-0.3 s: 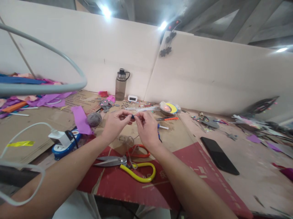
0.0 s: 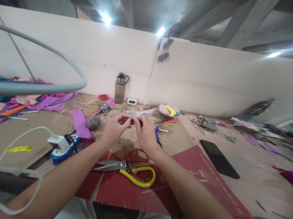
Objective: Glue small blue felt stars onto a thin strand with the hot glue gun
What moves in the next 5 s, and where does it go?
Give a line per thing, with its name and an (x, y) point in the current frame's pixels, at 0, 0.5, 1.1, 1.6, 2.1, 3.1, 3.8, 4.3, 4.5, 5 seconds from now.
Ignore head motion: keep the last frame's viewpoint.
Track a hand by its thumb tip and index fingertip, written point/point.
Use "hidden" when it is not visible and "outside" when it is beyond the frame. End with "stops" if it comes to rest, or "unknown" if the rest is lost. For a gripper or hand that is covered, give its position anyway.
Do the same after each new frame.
blue hot glue gun: (157, 131) (157, 131) (157, 131) (157, 131) (157, 131) (157, 131) (154, 129) (153, 128) (156, 116) (147, 119)
small blue felt star: (132, 121) (132, 121) (131, 120) (131, 121) (136, 123) (130, 117) (123, 112) (124, 113) stops
thin gray yarn strand: (126, 145) (126, 145) (126, 145) (126, 144) (129, 146) (132, 146) (124, 144) stops
left hand: (132, 119)/(132, 119) (132, 119)/(131, 120) (130, 117)/(129, 119) (132, 118)/(130, 119) (133, 117)/(135, 119) (130, 116)/(127, 116) (122, 109)/(119, 112) (124, 112)/(121, 114) (124, 113)/(122, 115) (125, 114)/(123, 116)
right hand: (135, 118)/(134, 122) (134, 118)/(134, 123) (133, 119)/(133, 124) (134, 119)/(137, 118) (138, 120)/(140, 123) (135, 124)/(134, 126) (140, 122)/(140, 129) (150, 130)/(152, 134) (152, 124)/(152, 119) (142, 126)/(142, 121)

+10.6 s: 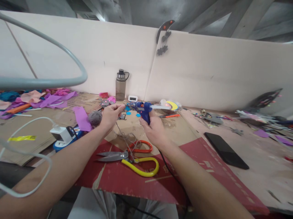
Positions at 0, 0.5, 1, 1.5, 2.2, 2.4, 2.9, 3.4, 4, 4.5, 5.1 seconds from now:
blue hot glue gun: (144, 109) (155, 108) (158, 115) (163, 124) stops
small blue felt star: (127, 108) (129, 108) (131, 109) (133, 111) (135, 113) (136, 114) (136, 115) (135, 115) (136, 117) (136, 118) (137, 121)
thin gray yarn strand: (124, 138) (124, 138) (125, 135) (129, 137) (130, 139) stops
left hand: (125, 105)/(124, 109) (126, 106)/(126, 108) (127, 107)/(127, 108) (132, 108)/(131, 111) (136, 111)/(135, 113) (138, 111)/(135, 113) (137, 111)/(136, 115) (138, 112)/(134, 114) (136, 116)/(134, 117) (135, 118)/(135, 118) (138, 118)/(137, 121)
right hand: (140, 118)/(139, 111) (150, 113)/(150, 112) (142, 114)/(145, 114) (133, 114)/(138, 112) (138, 112)/(138, 115) (138, 112)/(139, 115) (139, 112)/(138, 113) (138, 114)/(139, 112) (139, 115)/(139, 116) (139, 116)/(138, 117) (139, 118)/(140, 121)

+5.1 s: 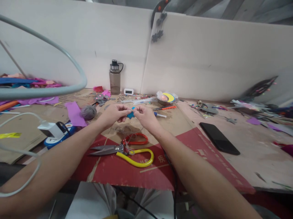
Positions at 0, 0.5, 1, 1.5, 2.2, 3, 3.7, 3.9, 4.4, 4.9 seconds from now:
blue hot glue gun: (155, 114) (155, 114) (155, 114) (155, 114) (155, 114) (155, 114) (155, 114) (155, 114) (147, 115) (147, 95)
small blue felt star: (131, 114) (130, 116) (128, 114) (113, 104) (128, 108) (130, 111) (120, 102) (102, 91) (111, 94) (116, 99)
thin gray yarn strand: (125, 133) (126, 134) (125, 133) (147, 90) (121, 123) (133, 130) (117, 127) (103, 120) (116, 132) (115, 132)
left hand: (132, 111)/(131, 114) (132, 112)/(130, 116) (129, 113)/(129, 114) (113, 102)/(113, 104) (126, 106)/(127, 107) (133, 108)/(131, 108) (119, 99)/(118, 100) (101, 90)/(101, 90) (109, 91)/(109, 92) (114, 97)/(114, 98)
right hand: (133, 111)/(134, 114) (132, 112)/(132, 114) (131, 112)/(131, 112) (184, 75)/(182, 76) (125, 113)/(133, 101) (132, 108)/(133, 111) (124, 117)/(121, 118) (109, 135)/(106, 140) (147, 118)/(150, 120) (144, 106)/(144, 99)

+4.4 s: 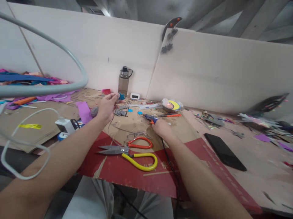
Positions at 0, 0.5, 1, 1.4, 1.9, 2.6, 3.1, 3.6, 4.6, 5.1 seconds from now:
blue hot glue gun: (152, 120) (156, 101) (146, 106) (145, 107) (145, 107) (145, 107) (150, 105) (155, 117) hidden hidden
small blue felt star: (121, 97) (125, 102) (128, 106) (129, 107) (129, 107) (129, 107) (128, 106) (129, 106) (140, 112) (141, 114)
thin gray yarn strand: (123, 133) (121, 133) (123, 132) (123, 131) (123, 131) (123, 131) (124, 132) (128, 132) (137, 136) (137, 135)
left hand: (120, 94)/(119, 95) (123, 100)/(123, 101) (126, 104)/(126, 105) (129, 104)/(127, 106) (129, 104)/(127, 106) (129, 104)/(127, 106) (127, 103)/(125, 105) (128, 105)/(130, 106) (137, 112)/(139, 112) (141, 116)/(142, 114)
right hand: (152, 123)/(154, 125) (151, 111)/(152, 105) (142, 114)/(142, 108) (142, 115)/(141, 108) (142, 115)/(142, 108) (142, 115)/(142, 109) (145, 112)/(146, 109) (152, 117)/(155, 121) (142, 110)/(142, 113) (142, 110)/(142, 113)

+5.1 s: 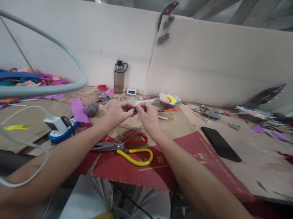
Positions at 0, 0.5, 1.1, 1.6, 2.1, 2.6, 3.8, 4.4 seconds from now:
left hand: (136, 111)/(137, 109) (135, 107)/(133, 109) (134, 106)/(134, 107) (135, 107)/(133, 108) (136, 107)/(134, 109) (136, 108)/(133, 110) (134, 106)/(133, 107) (134, 106)/(133, 107)

